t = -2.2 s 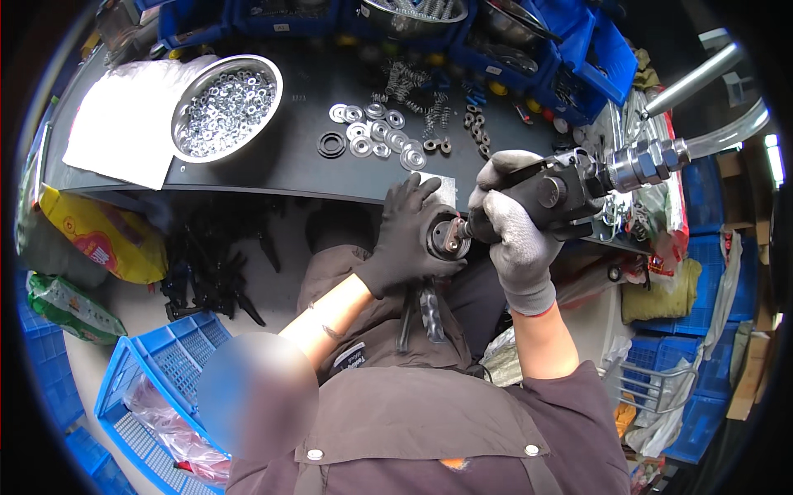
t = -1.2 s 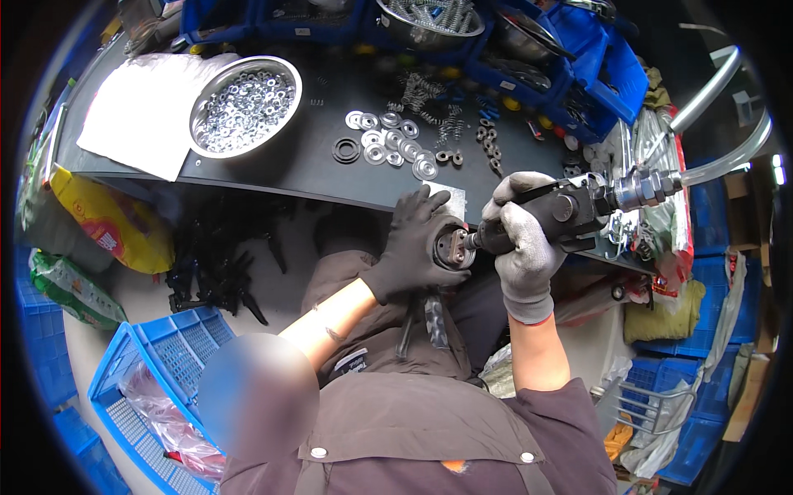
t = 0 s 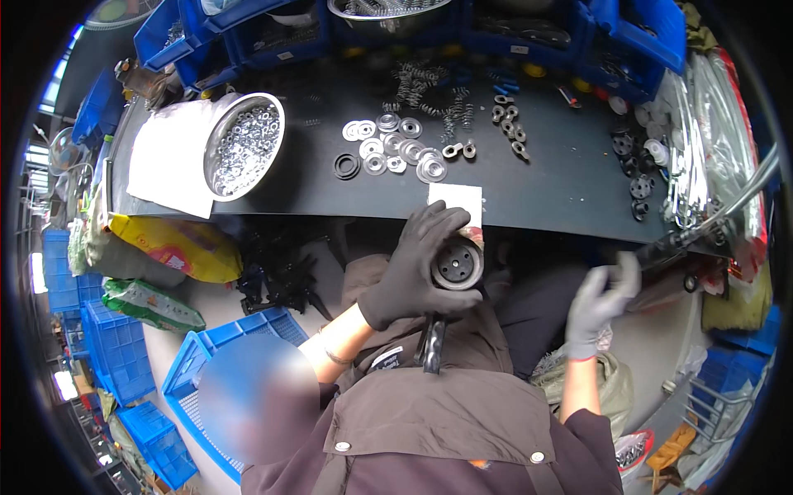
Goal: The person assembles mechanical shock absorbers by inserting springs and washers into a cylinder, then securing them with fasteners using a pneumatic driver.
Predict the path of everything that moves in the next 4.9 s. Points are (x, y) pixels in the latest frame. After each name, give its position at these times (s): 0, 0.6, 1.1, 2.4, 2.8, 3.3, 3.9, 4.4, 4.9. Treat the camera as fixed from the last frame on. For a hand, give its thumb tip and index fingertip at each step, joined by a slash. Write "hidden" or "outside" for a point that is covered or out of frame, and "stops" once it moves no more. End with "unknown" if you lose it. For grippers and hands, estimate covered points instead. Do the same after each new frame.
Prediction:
black caulking gun handle with plunger rod: (452, 280) (450, 283) (477, 267) (446, 317) (436, 309) stops
left hand: (474, 299)/(469, 226) (479, 293)/(476, 235) (283, 138)/(278, 124) (442, 283)/(472, 261) (456, 290)/(474, 250) (468, 281)/(481, 256) stops
right hand: (606, 269)/(621, 256) (422, 275)/(424, 258) (466, 279)/(467, 263) (475, 281)/(468, 245) (480, 280)/(474, 257) (488, 282)/(475, 258) (492, 282)/(480, 267) (484, 281)/(483, 260) (485, 280)/(481, 260)

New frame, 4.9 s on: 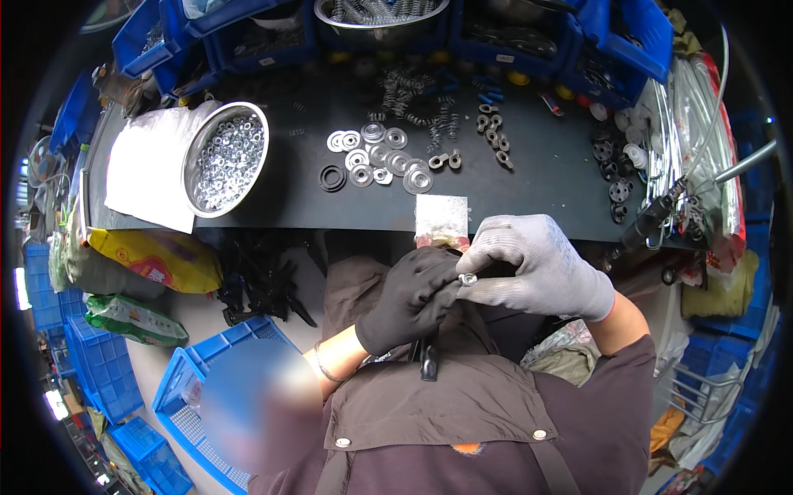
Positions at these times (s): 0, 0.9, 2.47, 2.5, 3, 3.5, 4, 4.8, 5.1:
left hand: (453, 292)/(470, 267) (462, 291)/(474, 265) (465, 287)/(478, 267) (465, 287)/(477, 266) (468, 287)/(477, 268) (465, 306)/(472, 268) (463, 291)/(472, 268) stops
right hand: (478, 292)/(473, 273) (489, 289)/(466, 278) (495, 287)/(488, 266) (492, 286)/(486, 264) (483, 291)/(467, 274) (475, 293)/(469, 274) (477, 299)/(460, 259) (480, 294)/(471, 275) (473, 304)/(461, 244)

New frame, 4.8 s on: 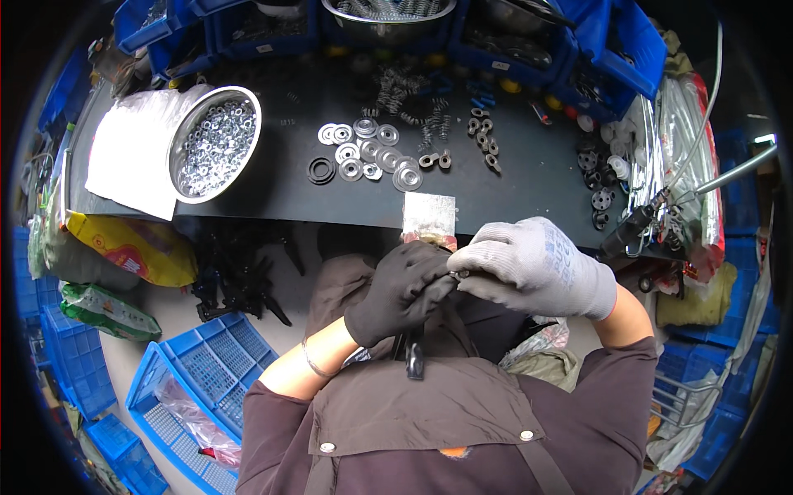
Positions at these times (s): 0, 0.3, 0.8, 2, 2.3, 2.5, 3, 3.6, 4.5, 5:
black caulking gun handle with plunger rod: (419, 322) (419, 319) (427, 289) (427, 289) (432, 288) (431, 295) stops
large silver washer disc: hidden hidden hidden hidden (431, 216) (447, 273) (440, 269) (449, 271) (454, 267) (454, 267)
white plastic piston disc: hidden hidden hidden (629, 167) (629, 167) (629, 167) (629, 167) (598, 175) (526, 194) (532, 218)
left hand: (448, 287)/(460, 264) (448, 285)/(462, 265) (410, 238)/(415, 210) (368, 154)/(374, 143) (410, 226)/(419, 215) (427, 293)/(443, 284) (420, 290)/(440, 282) (430, 287)/(452, 286) (230, 166)/(213, 155) (223, 138)/(218, 137)
right hand: (471, 289)/(462, 270) (463, 299)/(453, 239) (574, 241)/(532, 275) (517, 264)/(480, 263) (493, 267)/(472, 275) (551, 202)/(540, 216) (588, 177)/(624, 173) (611, 154)/(614, 153) (529, 180)/(530, 167) (502, 220)/(504, 183)

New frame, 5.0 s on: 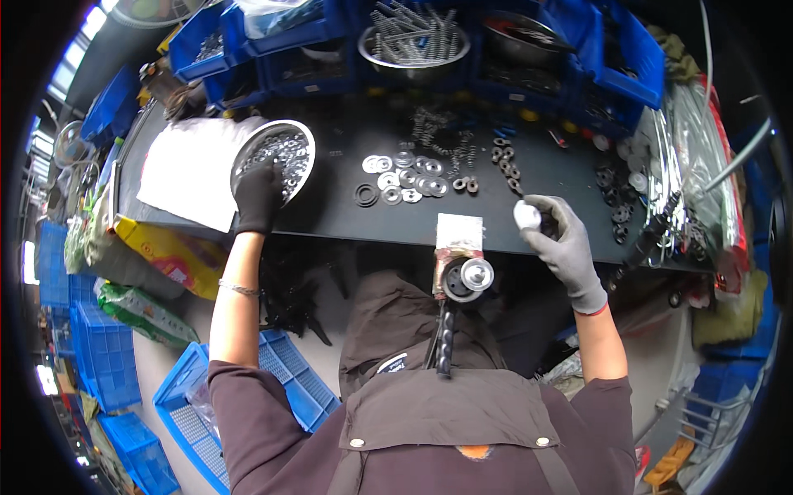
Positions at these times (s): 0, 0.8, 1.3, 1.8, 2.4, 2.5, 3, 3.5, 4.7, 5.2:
black caulking gun handle with plunger rod: (455, 297) (455, 297) (455, 297) (452, 311) (481, 315) (495, 317) (463, 296) (365, 241) (392, 264) (465, 282)
white plastic piston disc: (527, 215) (537, 258) (508, 277) (498, 165) (583, 255) (608, 261) (595, 241) (574, 214) stops
small silver nut: hidden hidden (469, 268) (485, 279) hidden hidden hidden hidden hidden hidden
red metal cylinder: hidden hidden hidden hidden hidden hidden hidden hidden (567, 432) (765, 188)
left hand: (280, 164)/(275, 163) (460, 297)/(479, 274) (447, 300)/(472, 282) (439, 272)/(443, 263) (452, 298)/(456, 286) (453, 304)/(457, 293) (448, 330)/(449, 325) (388, 327)/(390, 321) (383, 267)/(388, 262) (483, 297)/(462, 241)
right hand: (525, 236)/(526, 203) (480, 300)/(478, 255) (500, 311)/(496, 279) (520, 283)/(505, 264) (452, 319)/(454, 259) (473, 326)/(479, 251) (496, 176)/(540, 165) (633, 388)/(630, 383) (563, 440)/(580, 430) unknown

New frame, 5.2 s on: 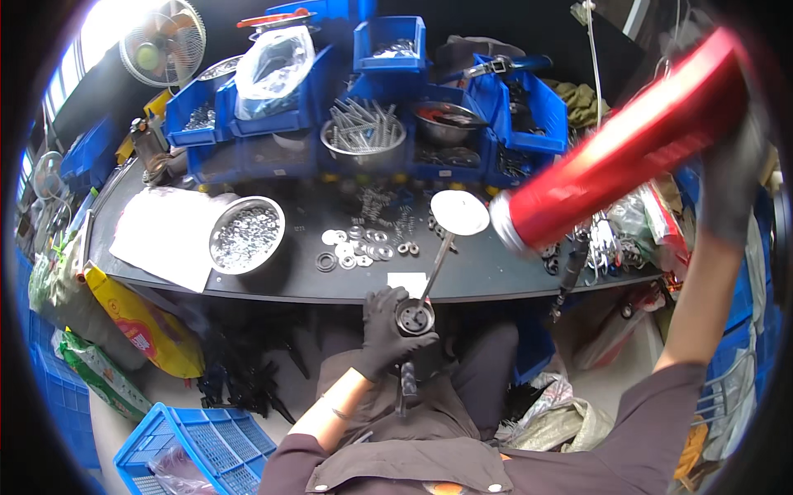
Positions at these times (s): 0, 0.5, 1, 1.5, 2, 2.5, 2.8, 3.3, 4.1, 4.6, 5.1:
black caulking gun handle with plunger rod: (414, 332) (425, 329) (415, 333) (369, 365) (370, 327) (306, 364) (314, 364) (316, 388) (284, 404) (271, 371) (267, 359)
red metal cylinder: (626, 148) (485, 171) (461, 194) (513, 228) (472, 323) (382, 345) (392, 366) (465, 386) (450, 396) (432, 350) (412, 339)
black end cap: hidden hidden hidden hidden hidden hidden (512, 409) (574, 364) (575, 370) (556, 330) (527, 316)
left hand: (432, 340)/(405, 295) (444, 336)/(427, 298) (440, 331)/(418, 287) (428, 365)/(439, 306) (371, 319)/(383, 277) (305, 350)/(315, 310) (314, 358)/(328, 321) (341, 405)/(347, 372) (312, 414)/(317, 376) (296, 383)/(287, 346) (292, 364)/(287, 330)

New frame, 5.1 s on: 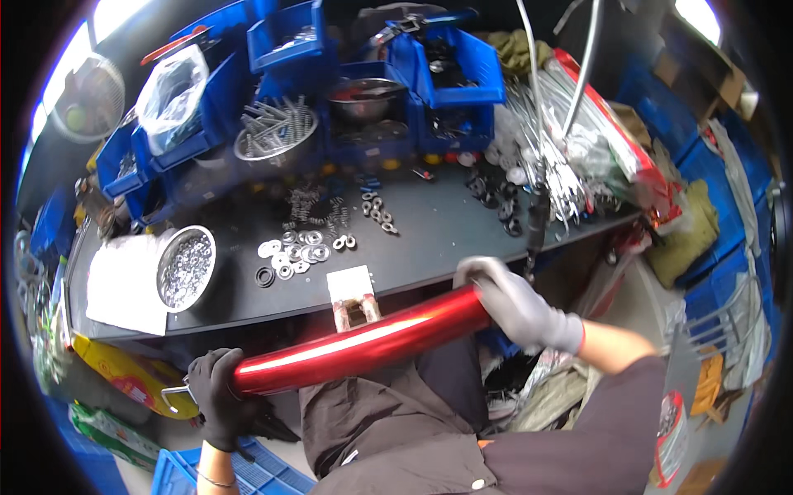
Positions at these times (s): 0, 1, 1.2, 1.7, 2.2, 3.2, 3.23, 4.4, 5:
black caulking gun handle with plunger rod: (226, 390) (304, 385) (415, 369) (251, 298) (130, 211) (190, 334) (188, 335) (158, 342) (124, 310)
red metal cylinder: (359, 348) (164, 371) (269, 382) (144, 252) (258, 309) (290, 358) (287, 359) (263, 353) (233, 363)
black end cap: (491, 299) (77, 368) (174, 389) (249, 414) (360, 429) hidden hidden (389, 392) (349, 424)
translucent plastic bag: (124, 282) (124, 282) (124, 282) (124, 282) (124, 282) (131, 294) (130, 294) (124, 322) (127, 337)
left hand: (253, 389)/(236, 357) (184, 376)/(202, 348) (316, 376)/(320, 357) (237, 359)/(219, 332) (207, 336)/(195, 321) (164, 324)/(165, 321) (164, 326)/(164, 321) (120, 371)/(113, 365) (143, 352)/(106, 332)
right hand: (472, 309)/(471, 272) (421, 321)/(402, 353) (455, 307)/(437, 340) (428, 266)/(397, 290) (325, 402)/(304, 373) (351, 412)/(342, 367) (346, 412)/(338, 366) (316, 381)/(307, 367) (289, 414)/(268, 364)

